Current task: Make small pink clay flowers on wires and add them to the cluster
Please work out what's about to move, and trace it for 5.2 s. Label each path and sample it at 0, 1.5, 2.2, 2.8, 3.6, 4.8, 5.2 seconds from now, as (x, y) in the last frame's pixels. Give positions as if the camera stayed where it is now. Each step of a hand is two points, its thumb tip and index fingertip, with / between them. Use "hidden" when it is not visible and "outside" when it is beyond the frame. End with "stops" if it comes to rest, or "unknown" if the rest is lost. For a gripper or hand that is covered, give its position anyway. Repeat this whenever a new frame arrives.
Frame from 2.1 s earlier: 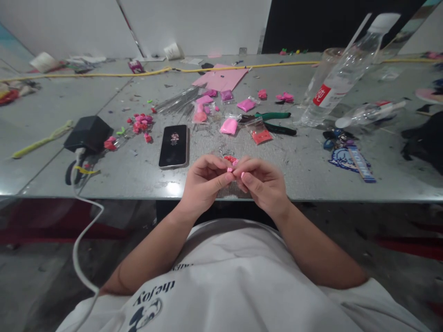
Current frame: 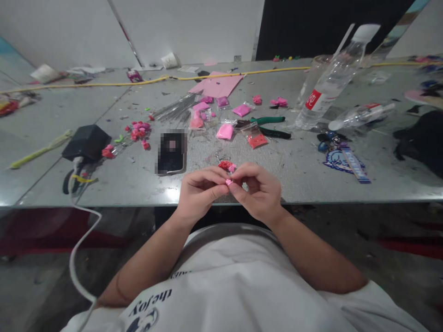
small pink clay flower: (228, 182) (229, 185) (228, 186) (219, 185) (209, 183) stops
left hand: (229, 190)/(223, 184) (228, 188)/(225, 183) (228, 189)/(226, 186) (211, 184)/(213, 180) (213, 169)/(214, 168) (209, 170)/(210, 170) (207, 167)/(209, 164)
right hand: (228, 188)/(231, 182) (228, 193)/(238, 184) (227, 193)/(236, 183) (246, 172)/(244, 171) (239, 171)/(239, 173) (231, 165)/(232, 169) (225, 172)/(224, 172)

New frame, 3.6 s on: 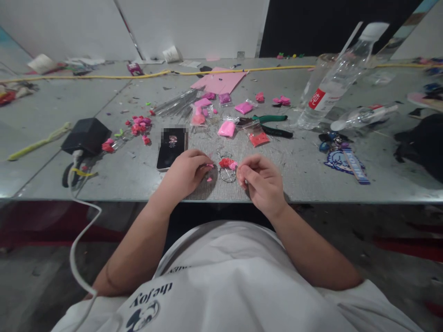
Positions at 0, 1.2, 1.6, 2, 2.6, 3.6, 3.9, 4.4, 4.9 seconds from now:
left hand: (214, 166)/(215, 165) (209, 166)/(210, 166) (207, 163)/(210, 160) (226, 179)/(223, 185) (224, 179)/(222, 184) (224, 188)/(220, 192) (223, 192)/(223, 194) (212, 185)/(210, 178) (221, 184)/(218, 176)
right hand: (240, 168)/(241, 170) (232, 161)/(233, 166) (227, 169)/(225, 169) (223, 185)/(224, 183) (222, 184)/(216, 183) (221, 193)/(226, 186) (227, 194)/(229, 183) (237, 170)/(242, 173) (235, 178)/(237, 180)

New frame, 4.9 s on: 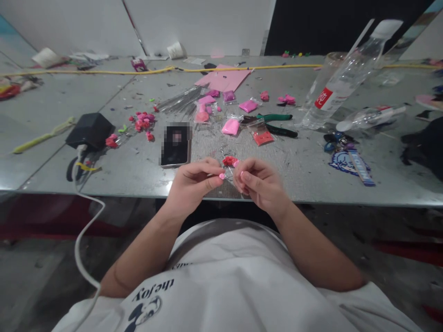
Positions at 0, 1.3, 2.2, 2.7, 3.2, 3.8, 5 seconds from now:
small pink clay flower: (221, 176) (230, 180) (231, 193) (234, 186) (229, 186) hidden (206, 182)
left hand: (226, 182)/(223, 174) (236, 189)/(226, 179) (235, 206)/(220, 194) (234, 192)/(233, 186) (232, 191)/(230, 189) (213, 180)/(221, 184) (208, 161)/(215, 156)
right hand: (240, 177)/(241, 179) (234, 187)/(232, 179) (231, 199)/(231, 194) (234, 195)/(242, 190) (231, 202)/(240, 194) (243, 170)/(246, 174) (239, 169)/(244, 174)

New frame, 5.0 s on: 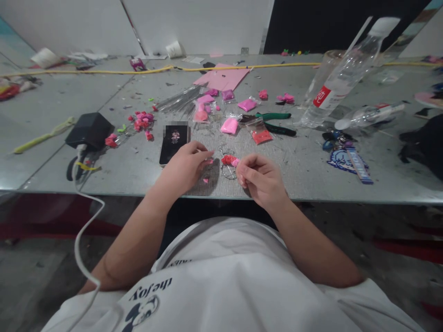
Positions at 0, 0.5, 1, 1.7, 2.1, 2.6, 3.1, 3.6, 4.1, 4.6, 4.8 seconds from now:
small pink clay lump: (210, 161) (225, 171) (227, 174) (212, 164) (211, 164) (211, 164) (211, 164) (211, 164) (222, 171) stops
left hand: (207, 160)/(215, 155) (225, 176)/(224, 168) (222, 183)/(230, 178) (216, 166)/(213, 167) (211, 168)/(211, 162) (226, 180)/(226, 187) (227, 180)/(224, 190) (212, 166)/(214, 162) (222, 177)/(225, 167) (224, 178)/(224, 174) (223, 176)/(222, 175)
right hand: (238, 168)/(242, 173) (226, 176)/(223, 172) (228, 180)/(227, 183) (224, 173)/(229, 177) (227, 170)/(224, 166) (224, 183)/(221, 180) (228, 183)/(221, 182) (230, 175)/(233, 172) (225, 174)/(225, 171) (225, 176)/(223, 176) (228, 172)/(231, 176)

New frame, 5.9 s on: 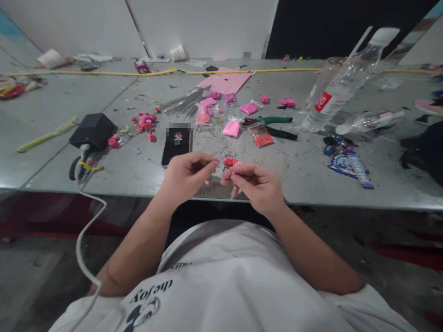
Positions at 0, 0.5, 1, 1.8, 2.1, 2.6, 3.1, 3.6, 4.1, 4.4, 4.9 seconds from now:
small pink clay flower: (207, 183) (207, 183) (207, 183) (207, 183) (208, 182) (219, 170) (228, 173) (233, 174) (233, 177) (229, 179) (219, 183)
left hand: (218, 164)/(218, 167) (230, 180)/(229, 187) (227, 186)/(227, 191) (204, 180)/(209, 174) (207, 184)/(213, 183) (216, 172)/(225, 166) (226, 178)/(235, 169) (230, 178)/(236, 166) (231, 185)/(235, 180) (229, 182)/(234, 183) (217, 187)/(222, 182)
right hand: (231, 178)/(230, 173) (230, 186)/(224, 182) (229, 189)/(224, 186) (237, 173)/(238, 177) (237, 175)/(238, 178) (243, 178)/(239, 179) (232, 179)/(231, 179) (234, 179)/(232, 179) (231, 184)/(242, 183) (236, 191)/(247, 182) (262, 156)/(266, 164)

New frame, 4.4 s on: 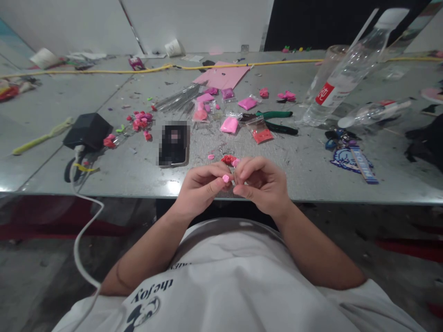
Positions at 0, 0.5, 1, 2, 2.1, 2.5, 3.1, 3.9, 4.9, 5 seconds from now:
small pink clay flower: (226, 178) (217, 182) (215, 185) stops
small pink clay lump: (211, 157) (211, 157) (211, 157) (215, 171) (216, 174) (216, 162) (216, 161) hidden (214, 163) (214, 163)
left hand: (226, 181)/(231, 182) (215, 185)/(221, 181) (207, 177)/(218, 172) (216, 175)/(217, 169) (216, 178)/(217, 174) (216, 167)/(217, 162) (216, 162)/(218, 158) (234, 174)/(229, 179) (213, 174)/(217, 174) (206, 176)/(218, 171)
right hand: (234, 190)/(245, 180) (260, 152)/(265, 161) (255, 153)/(259, 160) (219, 175)/(217, 177) (219, 178)/(218, 181) (242, 155)/(239, 169) (226, 166)/(234, 166) (228, 179)/(226, 176) (238, 168)/(236, 171) (241, 163)/(238, 172)

